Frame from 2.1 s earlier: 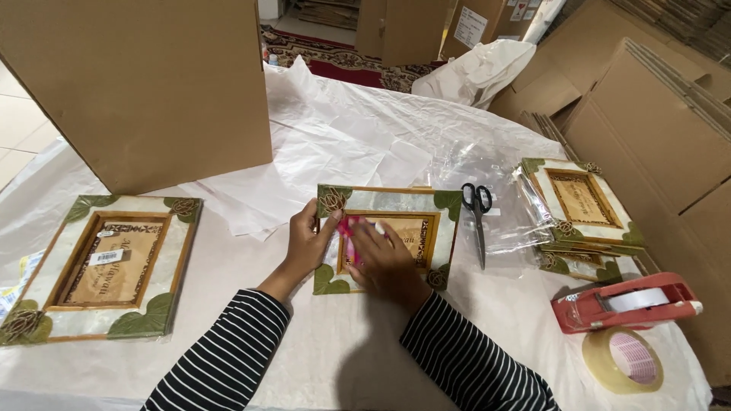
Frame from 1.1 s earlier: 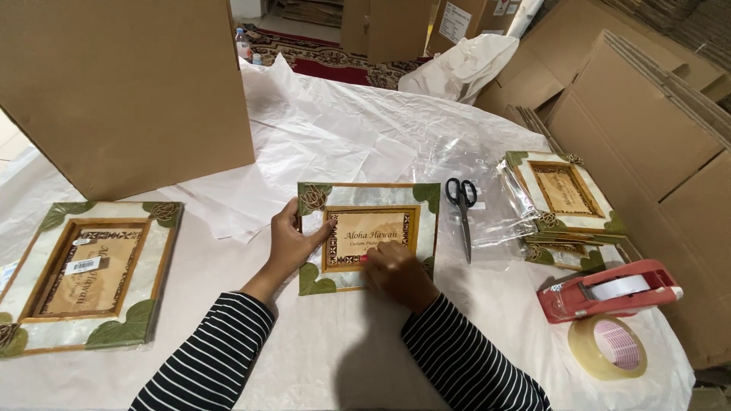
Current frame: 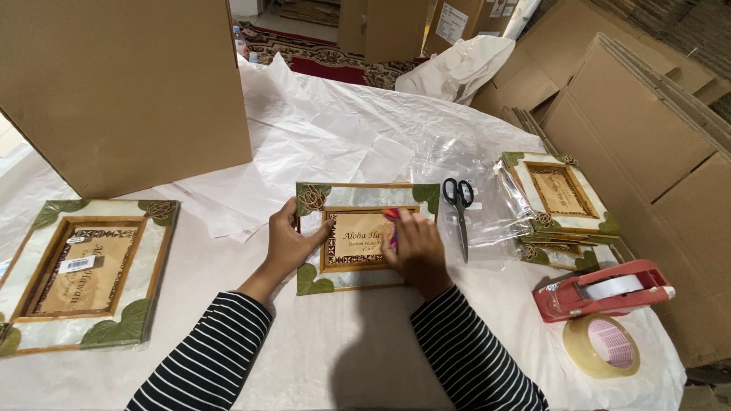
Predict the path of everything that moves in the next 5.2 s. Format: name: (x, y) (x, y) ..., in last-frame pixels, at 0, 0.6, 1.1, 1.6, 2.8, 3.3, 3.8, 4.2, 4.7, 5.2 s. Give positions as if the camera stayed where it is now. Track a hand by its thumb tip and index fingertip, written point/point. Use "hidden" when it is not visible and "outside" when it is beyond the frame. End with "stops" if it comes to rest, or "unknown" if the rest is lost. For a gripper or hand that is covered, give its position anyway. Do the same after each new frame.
small multicolored cloth: (393, 226) (362, 221) (388, 226) (356, 235) (368, 261) (389, 257) (381, 255) (371, 257) (401, 246) (403, 243)
left hand: (335, 224)/(319, 209) (338, 227)/(323, 209) (336, 226)/(322, 207) (337, 226)/(323, 209) (338, 223)/(324, 208) (339, 213)/(324, 213) (337, 210)/(323, 218) (334, 211)/(323, 216) (343, 211)/(325, 219) (334, 207)/(321, 224)
right hand: (387, 232)/(396, 220) (333, 263)/(348, 224) (381, 237)/(391, 220) (338, 278)/(342, 240) (356, 275)/(350, 266) (370, 271)/(367, 264) (358, 274)/(357, 273) (354, 276)/(351, 275) (392, 248)/(391, 243) (415, 230)/(417, 231)

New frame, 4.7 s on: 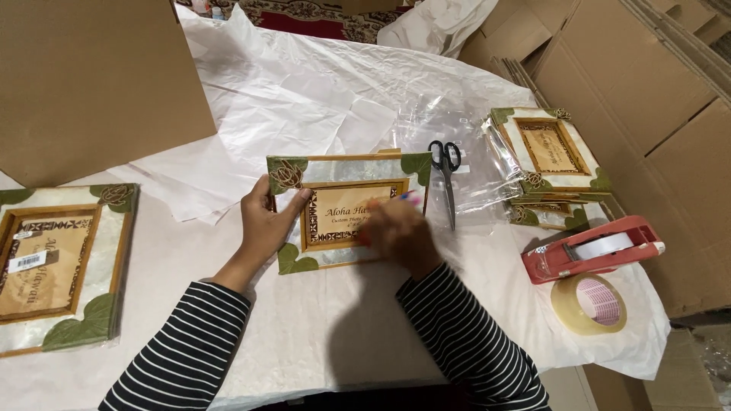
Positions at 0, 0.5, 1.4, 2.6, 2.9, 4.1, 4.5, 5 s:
small multicolored cloth: (383, 217) (385, 214) (370, 197) (323, 253) (328, 251) (335, 241) stops
left hand: (315, 184)/(296, 194) (304, 181)/(292, 199) (294, 183)/(294, 197) stops
right hand: (373, 219)/(373, 214) (397, 199)/(399, 200) (365, 199)/(360, 191) (329, 249)/(321, 249) (336, 250)/(326, 246) stops

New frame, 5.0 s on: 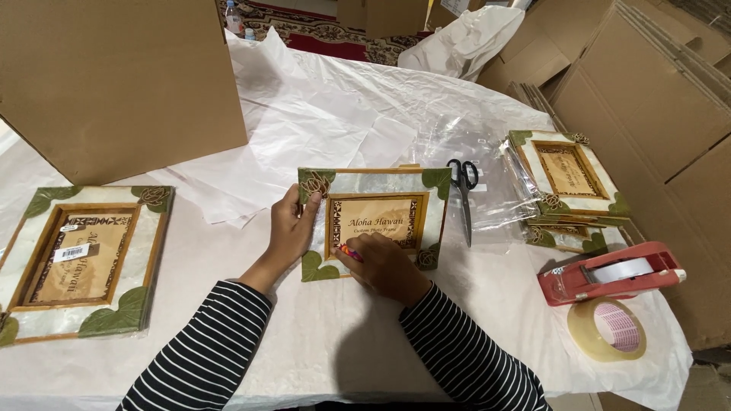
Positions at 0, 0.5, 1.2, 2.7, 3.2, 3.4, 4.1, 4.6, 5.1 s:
small multicolored cloth: (348, 251) (354, 249) hidden (418, 197) (354, 203) (341, 213) (332, 242) (342, 244) (362, 256)
left hand: (324, 188)/(319, 208) (322, 190)/(319, 208) (324, 188)/(320, 207) (323, 187)/(318, 207) (321, 188)/(319, 208) (322, 191)/(320, 208) (318, 196)/(318, 209) (323, 196)/(319, 207) (335, 205)/(320, 200)
right hand: (353, 260)/(341, 252) (365, 257)/(362, 255) (373, 250)/(374, 256) (422, 204)/(419, 205) (346, 254)/(352, 213) (331, 270)/(331, 224) (338, 263)/(332, 244) (353, 260)/(345, 249) (363, 260)/(365, 260)

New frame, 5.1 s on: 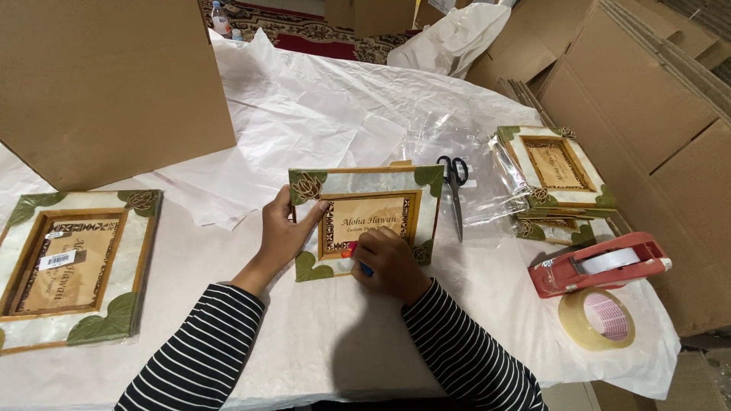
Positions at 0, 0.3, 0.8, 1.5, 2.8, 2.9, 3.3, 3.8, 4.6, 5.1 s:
small multicolored cloth: (354, 255) (329, 253) (350, 256) (384, 248) (403, 215) (402, 218) (419, 205) (417, 208) (432, 207) (433, 204)
left hand: (326, 205)/(311, 200) (324, 206)/(308, 202) (328, 204)/(310, 202) (328, 205)/(312, 199) (327, 202)/(311, 199) (326, 202)/(310, 200) (326, 203)/(310, 200) (324, 205)/(309, 198) (239, 217)/(221, 195) outside
right hand: (355, 259)/(358, 259) (336, 262)/(331, 263) (356, 262)/(356, 263) (382, 254)/(385, 255) (412, 219)/(407, 222) (413, 224)/(409, 226) (425, 203)/(418, 202) (420, 205)/(418, 200) (407, 202)/(439, 186) (413, 203)/(439, 188)

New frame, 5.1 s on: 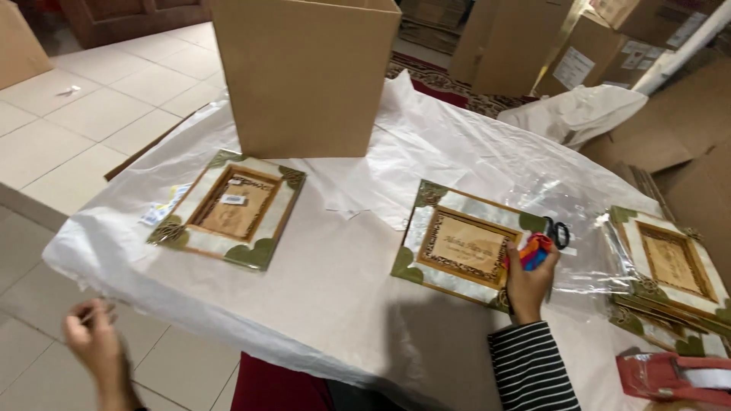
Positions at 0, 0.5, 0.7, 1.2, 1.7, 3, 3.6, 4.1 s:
photo frame with green leaf corners: (465, 247) (471, 250) (474, 250) (475, 259) (474, 265) (476, 258) (478, 227) (430, 203)
small multicolored cloth: (531, 251) (538, 257) (547, 259) (580, 272) (439, 234) (494, 215) (480, 250) (445, 248)
left hand: (97, 305)/(92, 305) (386, 257)/(369, 220) (445, 212)/(403, 166) (440, 244)/(426, 225) (433, 252)/(419, 234) (435, 236)/(422, 214) (386, 185)/(418, 200) (382, 193)/(394, 188)
right hand: (512, 244)/(540, 239) (521, 244)/(557, 242) (546, 247)/(560, 247) (578, 261)/(600, 240) (438, 226)/(447, 222) (465, 220)/(491, 224) (492, 236)/(491, 235) (433, 258)/(452, 236)

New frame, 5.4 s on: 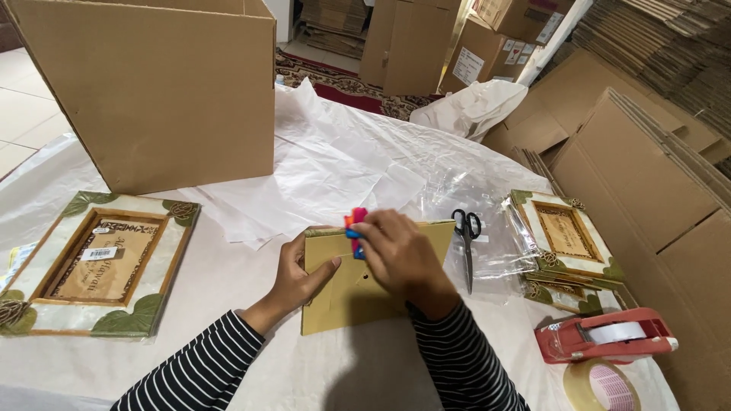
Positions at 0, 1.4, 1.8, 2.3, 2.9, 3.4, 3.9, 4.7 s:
small multicolored cloth: (358, 232) (391, 264) (467, 245) (387, 259) (378, 267) (416, 252) (405, 250) (427, 244)
left hand: (343, 261)/(341, 234) (343, 272)/(343, 248) (340, 274)/(341, 249) (339, 259)/(337, 239) (340, 258)/(336, 240) (338, 253)/(329, 245) stops
right hand: (359, 241)/(353, 229) (390, 257)/(389, 251) (469, 241)/(473, 232) (376, 259)/(377, 253) (373, 261)/(376, 254) (418, 243)/(420, 239) (402, 258)/(401, 250) (426, 238)/(423, 233)

